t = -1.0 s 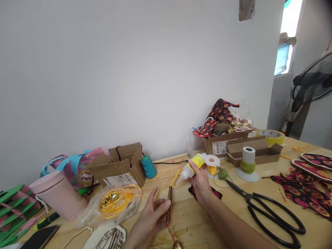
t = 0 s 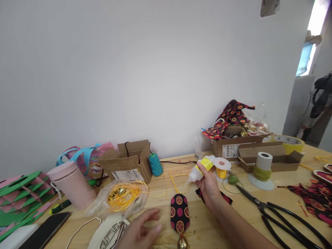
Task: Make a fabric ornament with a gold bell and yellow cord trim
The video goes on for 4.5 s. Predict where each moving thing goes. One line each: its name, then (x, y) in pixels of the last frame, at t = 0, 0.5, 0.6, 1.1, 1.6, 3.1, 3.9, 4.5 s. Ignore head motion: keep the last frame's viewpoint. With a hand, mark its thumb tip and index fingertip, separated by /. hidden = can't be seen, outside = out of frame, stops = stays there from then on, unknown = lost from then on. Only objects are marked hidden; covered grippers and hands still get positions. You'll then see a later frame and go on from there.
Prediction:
glue bottle with yellow label: (201, 169) (197, 172) (196, 173) (193, 173) stops
left hand: (160, 223)/(160, 212) (107, 203)/(104, 214) (106, 198)/(107, 205) (126, 190)/(130, 190) (130, 191)/(130, 197) (130, 196)/(131, 197) (120, 193)/(122, 193) (129, 195)/(129, 197)
right hand: (197, 164)/(198, 165) (192, 167)/(194, 167) (191, 167)/(193, 167) (188, 169)/(191, 169) stops

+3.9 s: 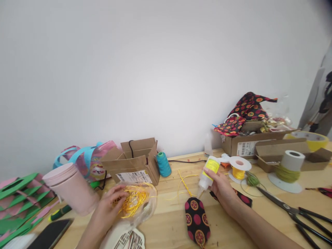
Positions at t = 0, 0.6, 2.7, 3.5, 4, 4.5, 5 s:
glue bottle with yellow label: (209, 173) (209, 173) (209, 173) (201, 183) stops
left hand: (126, 196)/(129, 195) (136, 198)/(137, 200) (141, 183)/(139, 178) (196, 228)/(199, 230) (193, 228)/(199, 229) (192, 226)/(197, 233) (193, 226)/(198, 232)
right hand: (203, 168)/(204, 170) (204, 168)/(205, 170) (204, 169)/(206, 169) (190, 188)/(198, 185) stops

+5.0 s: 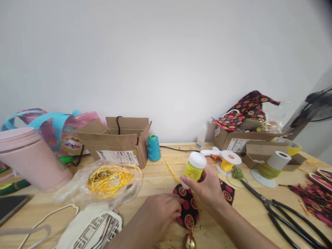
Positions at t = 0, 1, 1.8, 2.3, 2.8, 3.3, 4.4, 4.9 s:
glue bottle with yellow label: (193, 170) (204, 161) (205, 160) (209, 159) (210, 159) (207, 161) stops
left hand: (178, 211)/(183, 217) (180, 190)/(182, 194) (183, 187)/(185, 191) (179, 195)/(187, 190) (180, 193)/(186, 185) (112, 173)/(104, 182) (123, 174)/(124, 177) (116, 171)/(116, 176)
right hand: (182, 175)/(188, 172) (202, 155)/(201, 157) (203, 155)/(202, 155) (208, 153)/(205, 154) stops

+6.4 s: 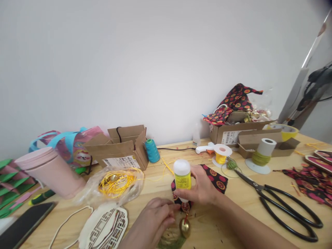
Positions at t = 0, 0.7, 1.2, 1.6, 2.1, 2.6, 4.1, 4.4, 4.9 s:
glue bottle with yellow label: (183, 178) (182, 180) (181, 180) (183, 179) (191, 167) (194, 162) (197, 160) stops
left hand: (172, 219)/(181, 211) (172, 218)/(182, 208) (173, 218)/(182, 209) (173, 217)/(183, 208) (173, 218)/(183, 209) (176, 214)/(178, 217) (179, 214)/(188, 205) stops
right hand: (175, 192)/(178, 184) (175, 197)/(176, 186) (175, 197)/(176, 187) (175, 194)/(176, 186) (181, 173)/(187, 168) (189, 160)/(191, 161) (193, 157)/(194, 157) stops

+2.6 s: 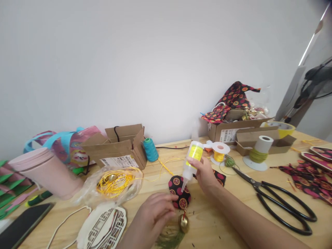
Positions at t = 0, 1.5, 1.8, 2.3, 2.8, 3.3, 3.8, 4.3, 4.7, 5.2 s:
glue bottle with yellow label: (192, 160) (195, 158) (195, 158) (195, 158) (204, 152) (196, 155) (197, 155) (195, 156) (183, 162) (189, 163)
left hand: (174, 213)/(177, 215) (178, 212)/(186, 203) (176, 213)/(188, 204) (176, 211)/(187, 202) (160, 198)/(169, 187) (113, 180)/(111, 183) (121, 178)/(118, 185) (119, 175)/(117, 181) (136, 170)/(137, 174) (165, 183)/(167, 188)
right hand: (187, 158)/(189, 159) (191, 155)/(192, 155) (191, 155)/(192, 155) (191, 155)/(192, 155) (208, 143)/(198, 148) (200, 148)/(192, 149) (200, 147)/(194, 149) (197, 148)/(191, 150) (176, 161)/(180, 161) (179, 168)/(183, 167)

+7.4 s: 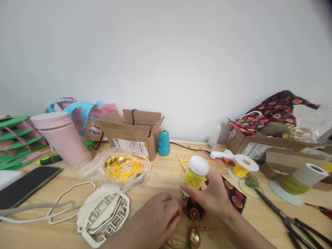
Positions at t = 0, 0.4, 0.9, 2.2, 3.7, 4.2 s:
glue bottle with yellow label: (195, 176) (217, 161) (216, 161) (219, 161) stops
left hand: (176, 215)/(179, 218) (176, 204)/(180, 206) (185, 194)/(187, 199) (181, 205)/(191, 193) (131, 165)/(134, 169) (131, 165)/(128, 172)
right hand: (183, 183)/(190, 179) (213, 157)/(212, 156) (212, 157)/(211, 157) (215, 156)/(212, 157) stops

